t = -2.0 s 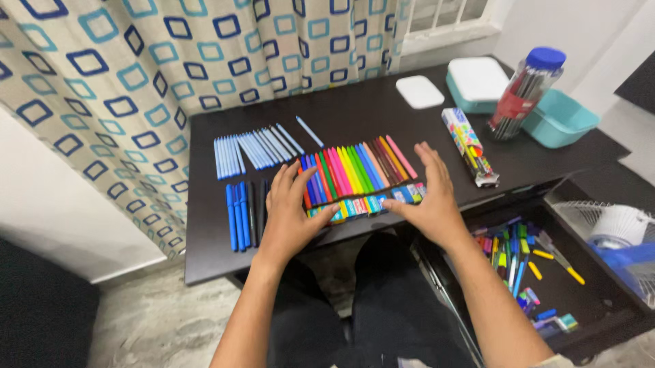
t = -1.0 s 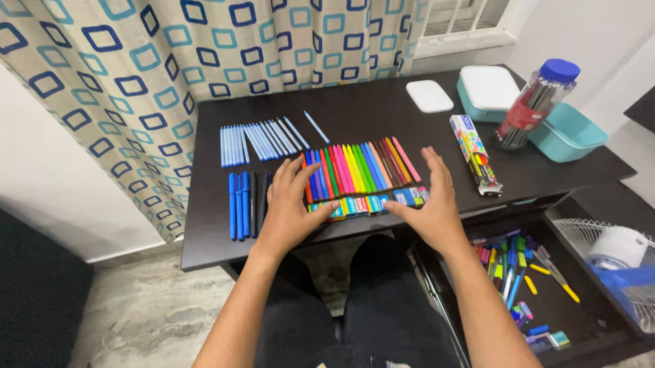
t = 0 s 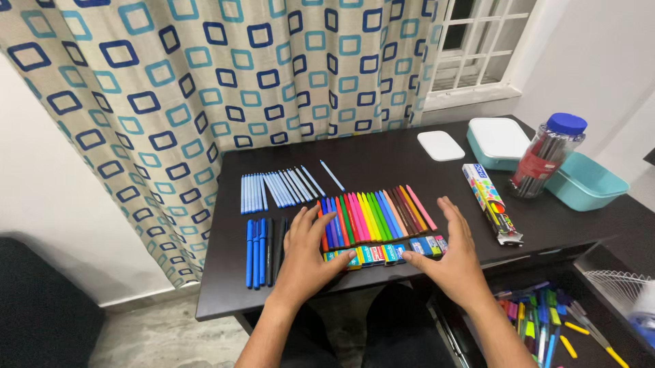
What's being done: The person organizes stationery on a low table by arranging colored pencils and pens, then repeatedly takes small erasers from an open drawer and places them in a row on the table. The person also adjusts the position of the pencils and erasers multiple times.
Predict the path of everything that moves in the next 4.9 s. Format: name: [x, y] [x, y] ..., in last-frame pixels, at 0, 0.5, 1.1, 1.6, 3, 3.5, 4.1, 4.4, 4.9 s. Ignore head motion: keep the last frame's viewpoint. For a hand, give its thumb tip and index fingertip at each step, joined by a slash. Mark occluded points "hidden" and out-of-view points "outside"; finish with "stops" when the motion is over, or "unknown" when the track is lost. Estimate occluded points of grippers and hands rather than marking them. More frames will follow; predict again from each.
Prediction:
left hand: [351, 256]/[331, 215] [351, 254]/[333, 212] [349, 256]/[331, 214] [348, 259]/[328, 212] [353, 263]/[332, 214] [353, 240]/[329, 200] [353, 227]/[335, 194] [355, 221]/[336, 187] [351, 235]/[331, 202]
right hand: [407, 256]/[443, 201] [405, 253]/[443, 198] [404, 255]/[442, 200] [404, 256]/[442, 195] [403, 257]/[441, 202] [386, 228]/[400, 185] [376, 217]/[388, 181] [372, 214]/[385, 176] [382, 225]/[398, 189]

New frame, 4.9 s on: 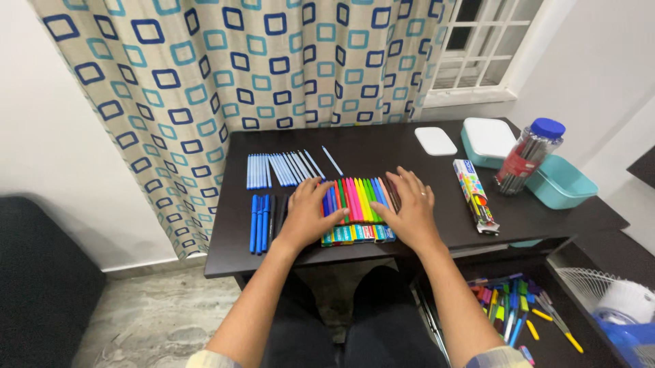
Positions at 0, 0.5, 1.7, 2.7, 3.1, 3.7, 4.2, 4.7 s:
left hand: [346, 213]/[330, 183] [345, 213]/[325, 186] [342, 216]/[325, 187] [342, 217]/[324, 189] [344, 209]/[325, 184] [345, 197]/[326, 175] [338, 194]/[323, 168] [342, 196]/[328, 169]
right hand: [374, 205]/[390, 174] [381, 206]/[397, 181] [376, 210]/[397, 183] [380, 209]/[399, 183] [379, 201]/[398, 168] [370, 199]/[383, 170] [368, 192]/[382, 164] [360, 196]/[373, 167]

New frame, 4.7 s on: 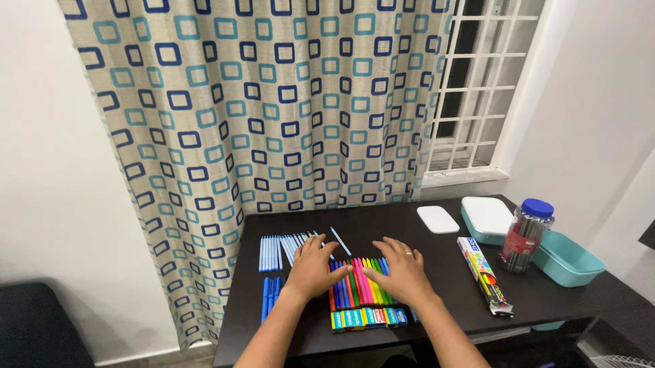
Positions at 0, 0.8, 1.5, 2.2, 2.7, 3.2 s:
row of colored pencils: [368, 281] [368, 274] [371, 277] [372, 268] [377, 276] [371, 276]
left hand: [349, 270]/[336, 244] [337, 277]/[337, 265] [360, 277]/[360, 263] [394, 301]/[386, 271] [376, 299]/[365, 265] [360, 306]/[345, 270]
right hand: [366, 269]/[377, 242] [381, 275]/[382, 263] [380, 276]/[390, 254] [416, 267]/[414, 262] [419, 271]/[419, 262] [420, 270]/[420, 260]

